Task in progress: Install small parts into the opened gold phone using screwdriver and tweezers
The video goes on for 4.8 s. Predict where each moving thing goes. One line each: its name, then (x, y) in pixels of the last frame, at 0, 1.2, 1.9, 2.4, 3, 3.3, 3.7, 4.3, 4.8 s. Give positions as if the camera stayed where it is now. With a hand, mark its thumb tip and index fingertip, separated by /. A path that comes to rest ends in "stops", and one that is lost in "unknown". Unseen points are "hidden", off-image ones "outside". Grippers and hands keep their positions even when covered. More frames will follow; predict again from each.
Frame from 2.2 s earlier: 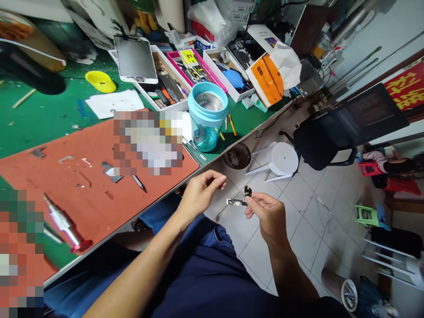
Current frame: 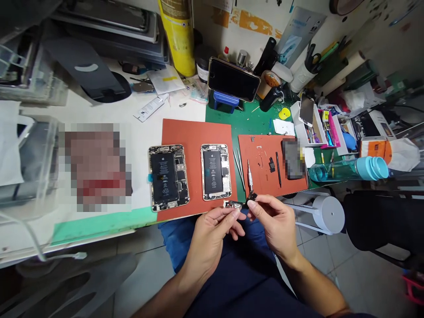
black charging port flex cable: (240, 205) (233, 204) (220, 221) (221, 219) (222, 219) (221, 218) (221, 217) (221, 210) (222, 210)
left hand: (241, 210)/(240, 213) (158, 252)/(157, 267) (215, 229)/(217, 223) (217, 225)/(220, 223) (217, 224)/(220, 223) (217, 224)/(220, 223) (216, 222)/(219, 221) (205, 216)/(209, 211) (206, 212)/(211, 213)
right hand: (249, 204)/(251, 202) (239, 201)/(241, 201) (227, 221)/(228, 218) (227, 221)/(227, 218) (226, 223)/(227, 219) (226, 222)/(225, 217) (224, 219)/(223, 214) (229, 210)/(233, 201) (231, 210)/(236, 201)

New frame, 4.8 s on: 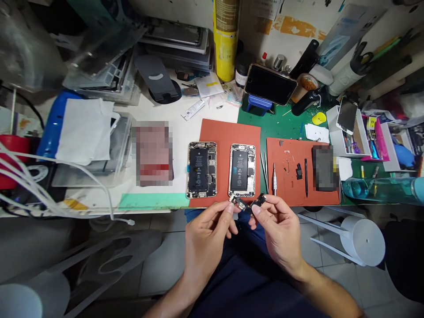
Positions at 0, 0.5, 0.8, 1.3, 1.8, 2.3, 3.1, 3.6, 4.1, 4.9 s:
black charging port flex cable: (246, 207) (247, 207) (249, 207) (249, 208) (261, 227) (253, 219) (235, 220) stops
left hand: (232, 206)/(235, 208) (232, 206)/(236, 209) (233, 206)/(236, 209) (233, 205)/(237, 209) (253, 222)/(254, 230) (248, 219)/(249, 224) (230, 226)/(232, 230) (232, 223)/(234, 226) (233, 224)/(234, 227) (231, 226)/(233, 230)
right hand: (255, 208)/(260, 201) (255, 208)/(262, 202) (256, 209)/(263, 203) (256, 209)/(264, 204) (267, 228)/(270, 218) (256, 225)/(258, 216) (243, 195)/(239, 196) (244, 195)/(242, 197) (244, 197)/(241, 196) (241, 193)/(237, 195)

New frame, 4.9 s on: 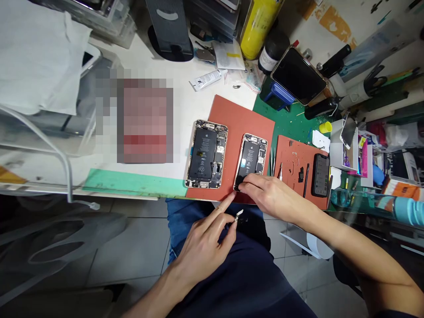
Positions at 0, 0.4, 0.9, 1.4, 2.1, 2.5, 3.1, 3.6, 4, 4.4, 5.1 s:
black charging port flex cable: (238, 218) (234, 225) (254, 223) (259, 220) (245, 215) (248, 215) (264, 214) (264, 211) (272, 211) (275, 206) (277, 206)
left hand: (232, 223)/(233, 227) (226, 225)/(226, 231) (250, 219)/(244, 226) (258, 216)/(251, 223) (243, 212)/(239, 217) (247, 213)/(240, 218) (267, 213)/(249, 214) (265, 206)/(249, 212) (278, 211)/(258, 212) (284, 212)/(264, 211) (283, 216)/(266, 215)
right hand: (247, 189)/(239, 190) (250, 185)/(247, 192) (284, 191)/(280, 193) (291, 187)/(286, 187) (258, 168)/(253, 171) (294, 171)/(293, 169) (316, 156)/(311, 152) unknown

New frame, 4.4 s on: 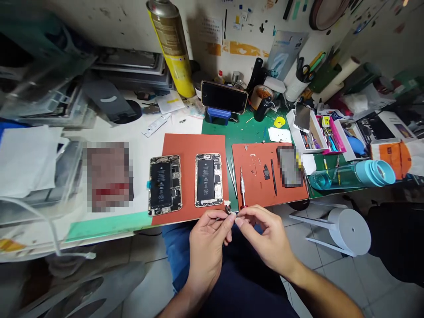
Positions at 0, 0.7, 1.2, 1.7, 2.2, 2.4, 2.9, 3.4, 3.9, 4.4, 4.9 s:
black charging port flex cable: (231, 212) (231, 211) (228, 216) (228, 217) (229, 203) (216, 200) (210, 199) (208, 197) (211, 194) stops
left hand: (235, 216)/(225, 219) (236, 219)/(228, 223) (231, 221)/(219, 211) (228, 218)/(229, 215) (182, 214)/(188, 212) (182, 222)/(184, 215) (188, 219)/(192, 212) (188, 218)/(195, 208) (190, 217)/(196, 205) (190, 212)/(197, 203) (186, 214)/(195, 203)
right hand: (237, 221)/(234, 220) (235, 212)/(232, 218) (233, 217)/(231, 221) (232, 220)/(229, 224) (239, 211)/(230, 209) (218, 216)/(212, 211) (213, 216)/(206, 210) (211, 216)/(203, 210) (219, 188)/(215, 179) (220, 188)/(219, 188) (215, 186)/(220, 191)

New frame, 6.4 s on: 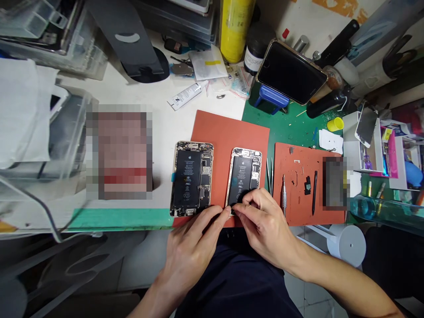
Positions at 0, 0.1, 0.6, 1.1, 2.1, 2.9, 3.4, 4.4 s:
black charging port flex cable: (237, 208) (236, 209) (235, 208) (241, 206) (249, 205) (248, 204) (251, 203) (252, 203)
left hand: (217, 218)/(230, 210) (216, 218)/(230, 210) (214, 220)/(229, 212) (215, 223)/(231, 212) (212, 220)/(237, 211) (216, 218)/(239, 213) (224, 222)/(245, 213) (232, 222)/(251, 213)
right hand: (243, 209)/(229, 211) (243, 210)/(230, 210) (245, 214)/(230, 209) (255, 208)/(242, 202) (258, 200)/(256, 198) (257, 200)/(255, 207) (257, 200)/(255, 208) (257, 211)/(258, 218)

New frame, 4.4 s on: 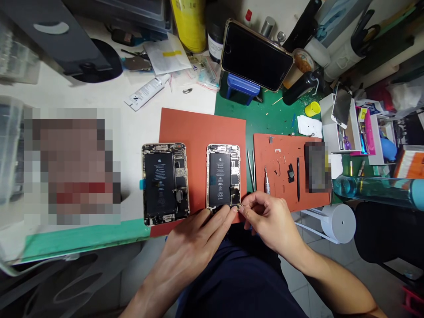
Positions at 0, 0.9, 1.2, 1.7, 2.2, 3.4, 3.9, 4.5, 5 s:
right hand: (241, 207)/(242, 214) (236, 193)/(240, 204) (238, 194)/(238, 203) (235, 194)/(237, 204) (236, 195)/(237, 206) (239, 190)/(234, 198) stops

